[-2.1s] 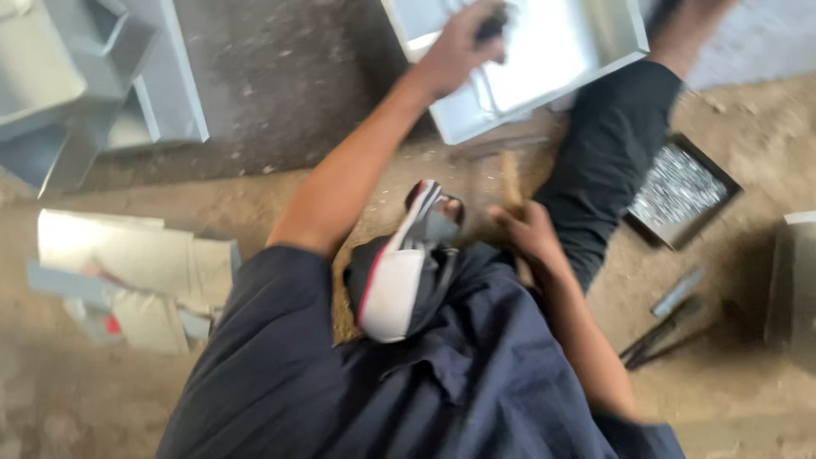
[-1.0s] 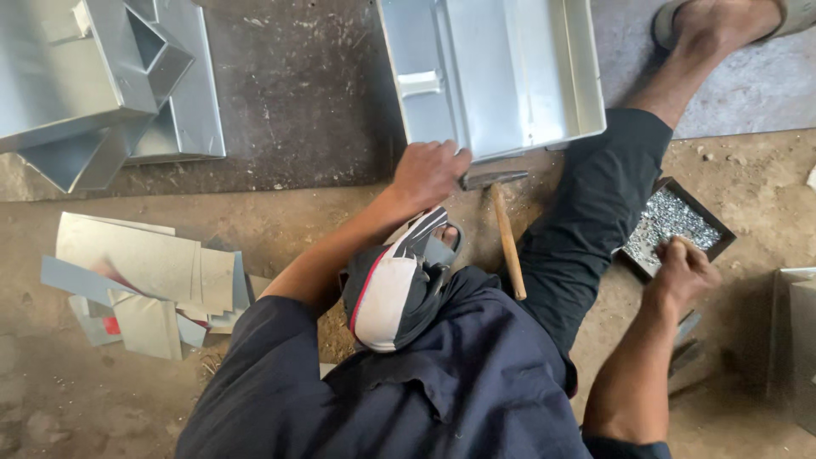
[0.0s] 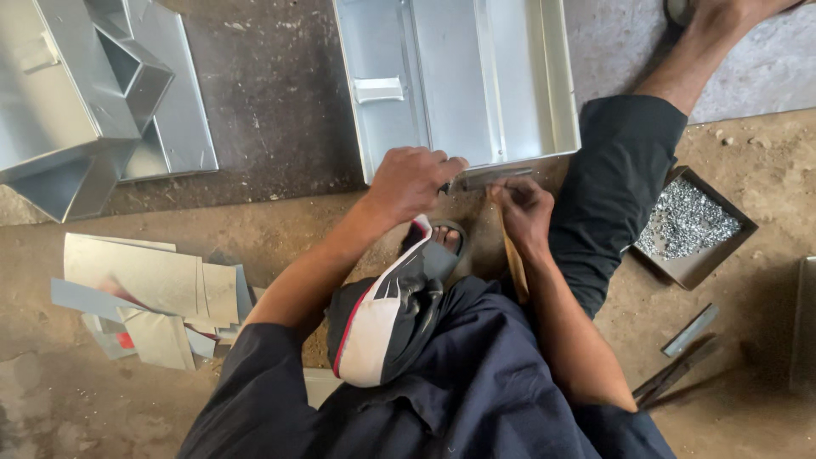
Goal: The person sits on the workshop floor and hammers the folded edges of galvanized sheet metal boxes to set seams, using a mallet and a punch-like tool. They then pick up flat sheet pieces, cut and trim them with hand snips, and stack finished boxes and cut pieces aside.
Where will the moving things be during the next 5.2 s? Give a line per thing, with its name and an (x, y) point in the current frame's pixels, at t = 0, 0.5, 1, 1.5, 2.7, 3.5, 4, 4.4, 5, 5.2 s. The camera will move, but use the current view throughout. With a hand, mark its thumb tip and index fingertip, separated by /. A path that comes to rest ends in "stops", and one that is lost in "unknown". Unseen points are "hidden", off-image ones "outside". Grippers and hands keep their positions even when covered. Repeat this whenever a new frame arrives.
shallow galvanized metal box: (456, 66) (475, 62) (462, 82) (459, 80) (452, 85) (452, 85) (452, 85) (452, 85) (458, 82) (460, 80)
wooden-handled hammer: (507, 236) (507, 236) (507, 236) (507, 236) (585, 93) (702, 103) (724, 179) (568, 225) (506, 247) (506, 247)
dark steel punch: (445, 186) (441, 131) (448, 195) (446, 199) (492, 52) (500, 70) (502, 71) (495, 58) (429, 215) (441, 207)
left hand: (438, 176)/(465, 160) (424, 135)/(467, 123) (445, 193)/(470, 171) (459, 208)/(463, 179) (499, 73)/(503, 55) (496, 81)/(502, 61) (495, 85)/(504, 67) (499, 76)/(499, 48) (437, 203)/(436, 175) (441, 192)/(444, 181)
right hand: (499, 183)/(502, 185) (549, 125)/(554, 112) (568, 162)/(550, 142) (564, 168)/(547, 151) (577, 166)/(566, 194) (631, 171)/(607, 200) (768, 177)/(715, 200) (554, 269)/(556, 291) (657, 218)/(666, 222) (648, 222)/(647, 216)

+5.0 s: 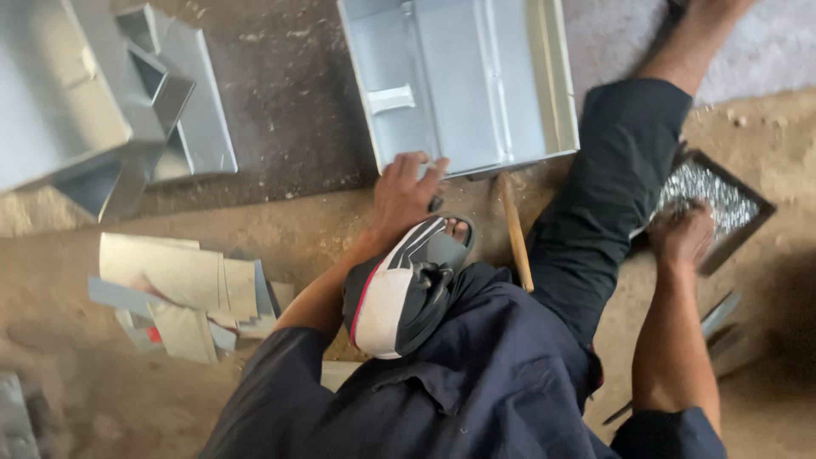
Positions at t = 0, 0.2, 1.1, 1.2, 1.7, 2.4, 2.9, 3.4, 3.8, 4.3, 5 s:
shallow galvanized metal box: (459, 74) (462, 73) (519, 48) (523, 37) (528, 42) (520, 62) (521, 69) stops
wooden-handled hammer: (513, 222) (513, 222) (513, 222) (513, 222) (513, 222) (539, 132) (501, 94) (508, 90) (497, 91) (503, 92) (563, 104)
dark steel punch: (435, 201) (447, 195) (483, 171) (487, 156) (492, 155) (485, 192) (487, 190) (487, 191) (483, 190) (462, 122) (460, 61)
left hand: (443, 190)/(440, 163) (447, 181)/(450, 170) (476, 153)/(478, 147) (487, 146)/(477, 139) (492, 141)/(490, 133) (472, 177)/(484, 161) (475, 174)/(482, 162) (478, 173)/(482, 166) (475, 175)/(480, 168) (493, 116)/(481, 122) (466, 76)/(457, 59)
right hand: (670, 204)/(680, 208) (661, 209)/(661, 203) (492, 196)/(492, 189) (493, 171)/(501, 175) (509, 189)/(521, 171) (560, 192)/(557, 216) (531, 145)/(548, 173) (533, 139)/(543, 159) (525, 148)/(540, 170) (532, 143)/(547, 163) (562, 154)/(565, 176)

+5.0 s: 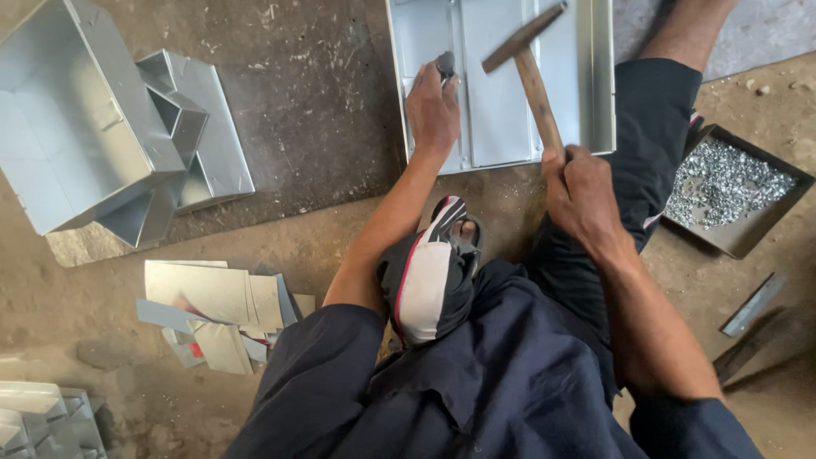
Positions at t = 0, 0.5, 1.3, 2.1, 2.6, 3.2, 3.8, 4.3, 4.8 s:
shallow galvanized metal box: (502, 70) (502, 70) (502, 70) (502, 70) (502, 70) (502, 70) (502, 70) (484, 56) (472, 45)
wooden-handled hammer: (537, 96) (512, 77) (508, 92) (512, 92) (576, 203) (520, 214) (524, 230) stops
dark steel punch: (445, 65) (448, 65) (452, 68) (452, 70) (426, 81) hidden hidden hidden hidden
left hand: (453, 79)/(442, 64) (456, 73)/(447, 59) (455, 75)/(449, 62) (457, 74)/(449, 52) (434, 85)/(428, 69) (364, 249)/(349, 231) (415, 274)/(419, 253) (397, 109)/(381, 84) (321, 83)/(347, 53)
right hand: (546, 145)/(554, 166) (535, 123)/(555, 140) (525, 138)/(544, 154) (528, 145)/(542, 156) (570, 260)/(597, 281) (515, 235)/(537, 236) (622, 154)/(639, 128) (588, 125)/(593, 92) (621, 59)/(612, 36)

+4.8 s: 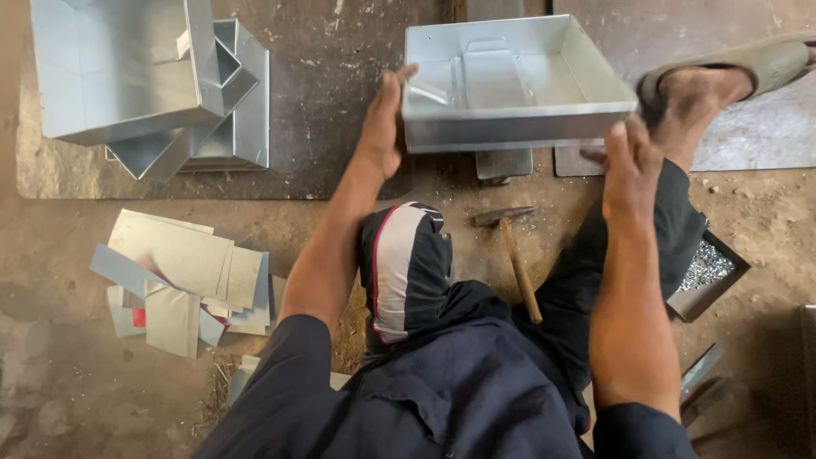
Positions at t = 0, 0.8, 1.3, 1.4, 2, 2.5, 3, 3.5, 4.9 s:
shallow galvanized metal box: (513, 87) (510, 55) (496, 110) (496, 112) (547, 116) (532, 137) (560, 131) (557, 136) (507, 129)
left hand: (387, 79)/(410, 67) (388, 29)/(409, 30) (412, 126)/(410, 119) (414, 112)/(405, 117) (441, 129)/(434, 115) (439, 149)/(432, 141) (445, 154)/(438, 143) (446, 153)/(438, 138) (437, 106)/(425, 99)
right hand: (619, 127)/(614, 112) (598, 99)/(608, 64) (597, 167)/(601, 169) (600, 145)/(600, 148) (599, 144)/(603, 125) (667, 264)/(679, 254) (668, 256)/(671, 260) (649, 262)/(655, 255) (508, 186)/(508, 184)

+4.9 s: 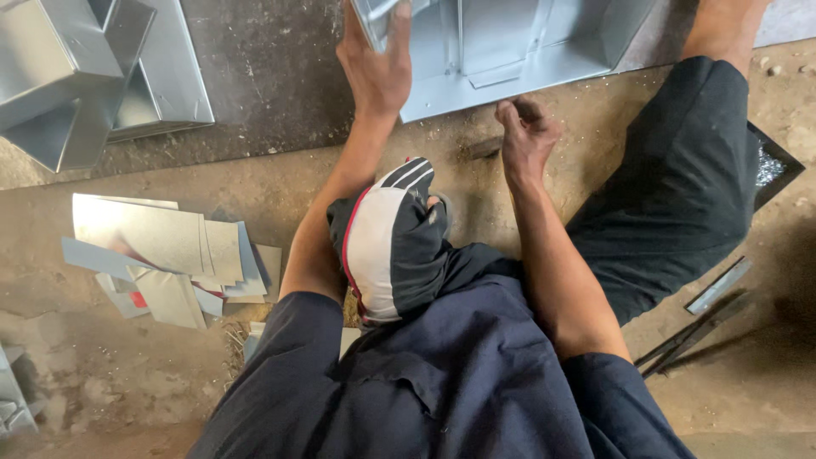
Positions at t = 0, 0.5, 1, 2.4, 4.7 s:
shallow galvanized metal box: (500, 32) (500, 33) (501, 43) (549, 41) (564, 28)
wooden-handled hammer: (490, 150) (490, 150) (528, 159) (513, 127) (504, 188)
left hand: (398, 13)/(380, 1) outside (407, 48)/(389, 34) (412, 75)/(393, 56) (411, 76)/(398, 51)
right hand: (506, 105)/(506, 101) (518, 130)/(516, 138) (534, 194)/(529, 213) (522, 170)/(518, 190) unknown

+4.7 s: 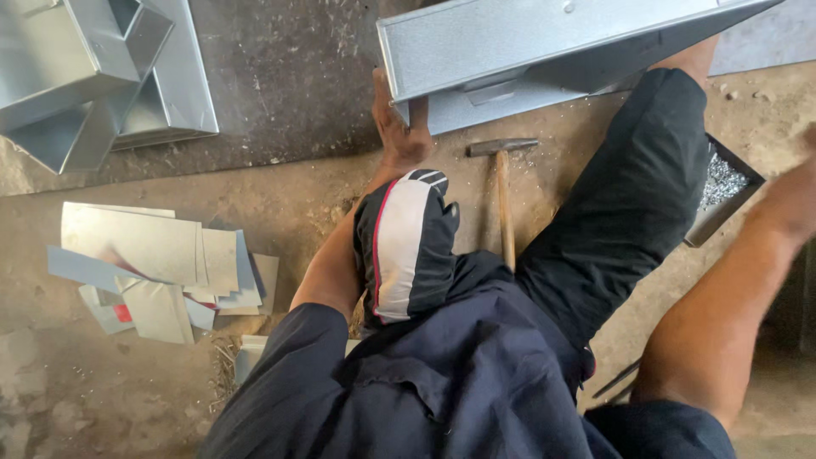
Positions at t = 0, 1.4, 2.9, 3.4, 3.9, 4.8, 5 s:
shallow galvanized metal box: (555, 54) (582, 48) (540, 56) (507, 54) (520, 55) (567, 65) (567, 58)
wooden-handled hammer: (504, 198) (504, 198) (504, 198) (504, 198) (500, 186) (532, 139) (531, 146)
left hand: (418, 92)/(407, 69) (426, 91)/(409, 61) (418, 74)/(419, 74) outside/(389, 15) (414, 43)/(411, 35) (432, 84)/(417, 56) (430, 85)/(416, 61)

